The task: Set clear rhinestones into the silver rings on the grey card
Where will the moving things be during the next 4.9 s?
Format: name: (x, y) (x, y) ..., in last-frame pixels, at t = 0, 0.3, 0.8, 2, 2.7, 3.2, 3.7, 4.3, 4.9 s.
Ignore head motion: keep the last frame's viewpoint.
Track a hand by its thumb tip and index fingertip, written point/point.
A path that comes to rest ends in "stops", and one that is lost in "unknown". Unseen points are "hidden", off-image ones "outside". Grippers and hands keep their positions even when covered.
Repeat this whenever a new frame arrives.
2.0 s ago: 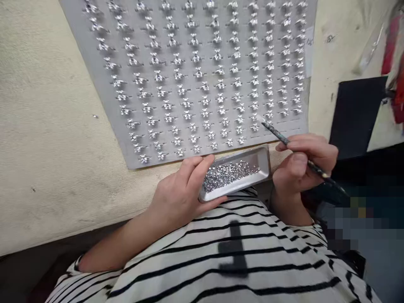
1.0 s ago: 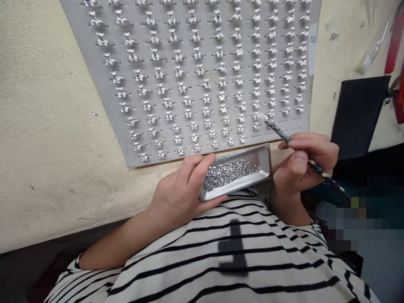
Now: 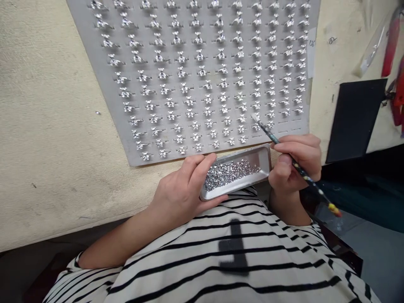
patterned wax picker pencil: (295, 163) (291, 165) (312, 163) (318, 198) (313, 194) (308, 170) (301, 168) stops
right hand: (281, 155)/(275, 148) (279, 156)/(273, 148) (299, 155)/(293, 148) (298, 189)/(285, 189) (297, 187)/(283, 186) (293, 159)/(286, 148) (284, 158)/(278, 148) (284, 157)/(276, 149) (289, 156)/(280, 148)

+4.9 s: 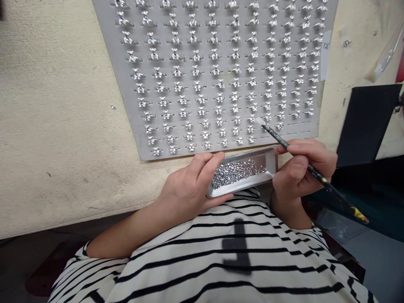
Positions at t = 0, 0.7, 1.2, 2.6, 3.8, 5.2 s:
patterned wax picker pencil: (311, 168) (328, 198) (329, 197) (331, 202) (330, 201) (354, 191)
right hand: (298, 158)/(290, 149) (320, 191)/(307, 192) (320, 186)/(306, 191) (326, 196)/(310, 195) (322, 194)/(312, 193) (362, 190)/(332, 180)

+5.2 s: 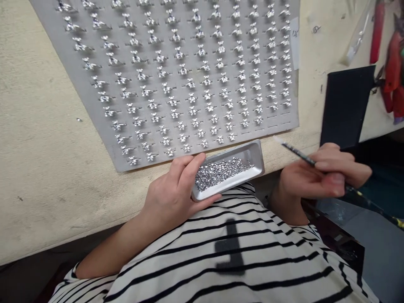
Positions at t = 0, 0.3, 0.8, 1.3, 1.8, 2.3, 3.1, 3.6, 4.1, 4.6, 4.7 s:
patterned wax picker pencil: (336, 178) (346, 147) (336, 142) (336, 140) (336, 144) (336, 144) (320, 188) (319, 191) stops
right hand: (343, 176)/(316, 169) (350, 135)/(330, 127) (333, 129)/(315, 123) (333, 128)/(315, 123) (334, 129)/(316, 125) (334, 129)/(317, 127) (307, 181)/(298, 183) (307, 183)/(293, 183) (308, 185)/(295, 187) stops

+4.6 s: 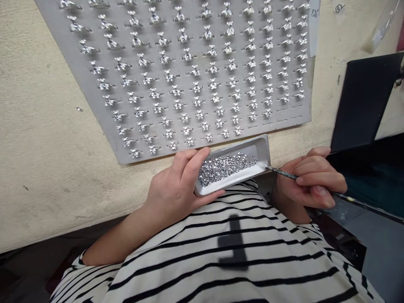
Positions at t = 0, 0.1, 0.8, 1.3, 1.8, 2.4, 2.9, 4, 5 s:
patterned wax picker pencil: (330, 192) (330, 191) (371, 148) (362, 147) (365, 145) (360, 142) stops
right hand: (320, 185)/(305, 184) (318, 184)/(304, 184) (371, 135)/(349, 130) (348, 136)/(336, 133) (354, 133)/(340, 130) (350, 131)/(337, 125) stops

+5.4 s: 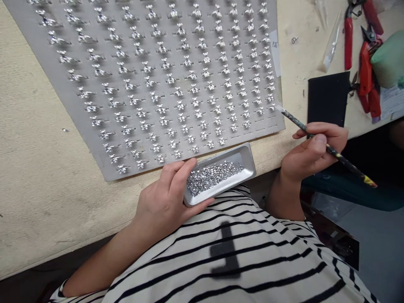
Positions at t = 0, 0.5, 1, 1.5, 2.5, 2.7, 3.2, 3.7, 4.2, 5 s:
small metal tray of rhinestones: (219, 174) (220, 174) (220, 173) (227, 184) (230, 173) stops
patterned wax picker pencil: (326, 146) (326, 145) (303, 185) (322, 180) (315, 177) (313, 180) (316, 178) (337, 118) (317, 127) (315, 126)
left hand: (209, 194)/(193, 161) (209, 195)/(195, 160) (209, 196)/(194, 161) (217, 208)/(204, 173) (218, 194)/(205, 162) stops
right hand: (319, 137)/(308, 132) (317, 136)/(306, 131) (303, 179)/(284, 179) (350, 188)/(316, 181) (297, 166)/(286, 168) (295, 167)/(284, 169) (312, 171)/(294, 169) (329, 109)/(309, 108) (302, 118)/(285, 121) (302, 118)/(286, 121)

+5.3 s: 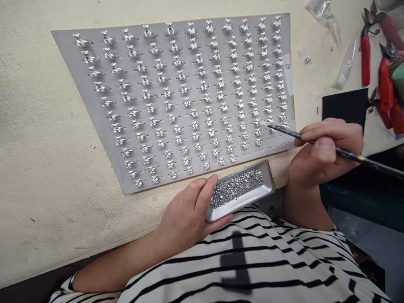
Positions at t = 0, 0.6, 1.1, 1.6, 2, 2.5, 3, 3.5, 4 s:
patterned wax picker pencil: (333, 149) (332, 148) (323, 202) (320, 204) (326, 186) (311, 177) (307, 178) (302, 174) (300, 174)
right hand: (319, 140)/(299, 141) (322, 137)/(300, 140) (322, 196)/(300, 195) (301, 191)/(287, 192) (320, 177)/(300, 168) (290, 158)/(279, 154) (290, 160)/(276, 155) (285, 158)/(273, 152) (285, 159)/(272, 154)

